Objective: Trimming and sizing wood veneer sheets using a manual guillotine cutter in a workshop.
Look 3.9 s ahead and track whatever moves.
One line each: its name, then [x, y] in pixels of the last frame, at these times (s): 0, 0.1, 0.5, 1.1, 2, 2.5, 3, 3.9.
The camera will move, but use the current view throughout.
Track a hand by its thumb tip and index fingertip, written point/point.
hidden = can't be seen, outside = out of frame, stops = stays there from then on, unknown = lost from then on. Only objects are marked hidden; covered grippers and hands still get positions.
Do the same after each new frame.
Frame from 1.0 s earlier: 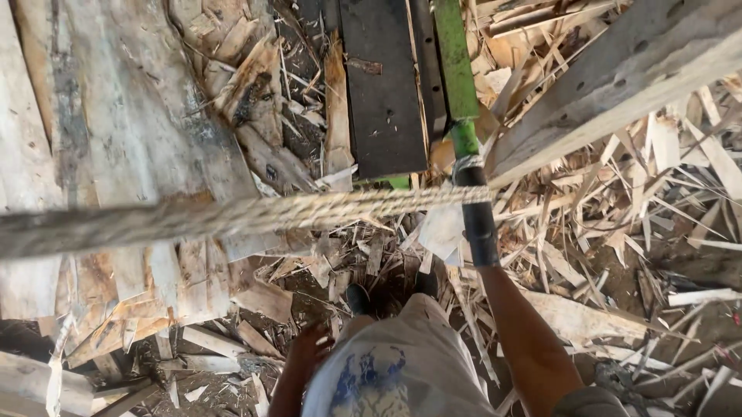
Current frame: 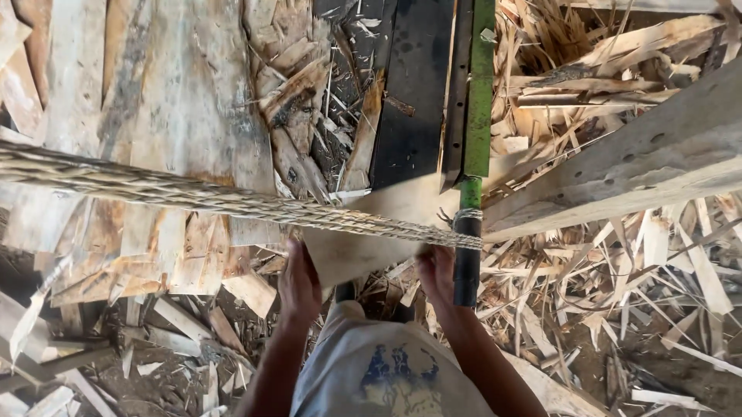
small rectangular veneer sheet: [377, 229] [367, 215] [389, 160] [401, 154] [383, 136] [399, 115] [417, 138] [430, 130]
green guillotine blade lever with black handle: [477, 98] [477, 98] [482, 103] [473, 121] [478, 99] [474, 96] [473, 98] [460, 113]
left hand: [299, 250]/[309, 258] [304, 222]/[306, 231] [335, 144]/[331, 147] [364, 135]/[356, 143] [354, 153]/[324, 138] [351, 149]/[356, 146] [405, 164]/[399, 160] [416, 163]/[411, 160]
right hand: [438, 243]/[430, 243] [423, 230]/[417, 233] [474, 267]/[473, 236] [470, 282]/[481, 258] [480, 280]/[484, 255] [470, 274]/[477, 262] [471, 278]/[487, 246] [447, 272]/[463, 260]

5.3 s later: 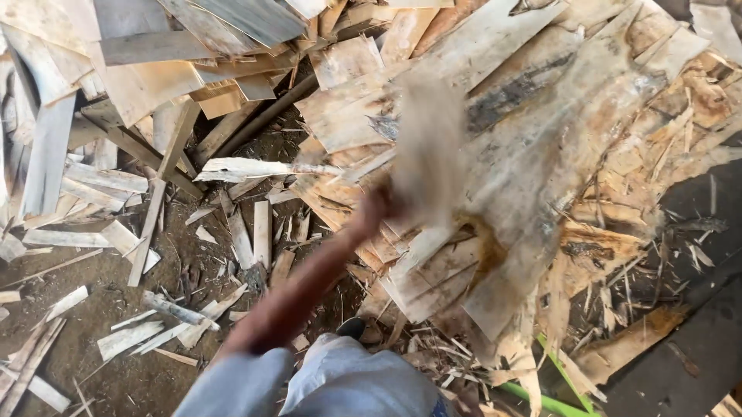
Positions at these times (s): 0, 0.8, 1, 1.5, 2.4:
large veneer sheet with arch-shaped notch: [545, 162] [545, 162] [545, 162] [545, 162] [508, 168]
left hand: [378, 178]/[392, 171] [384, 211]/[383, 180] [384, 182]/[375, 162] [395, 157]/[386, 149] [416, 197]/[415, 191]
right hand: [461, 395]/[466, 382] [442, 349]/[444, 352] [453, 341]/[459, 338] [465, 329]/[486, 331] [481, 322]/[500, 310]

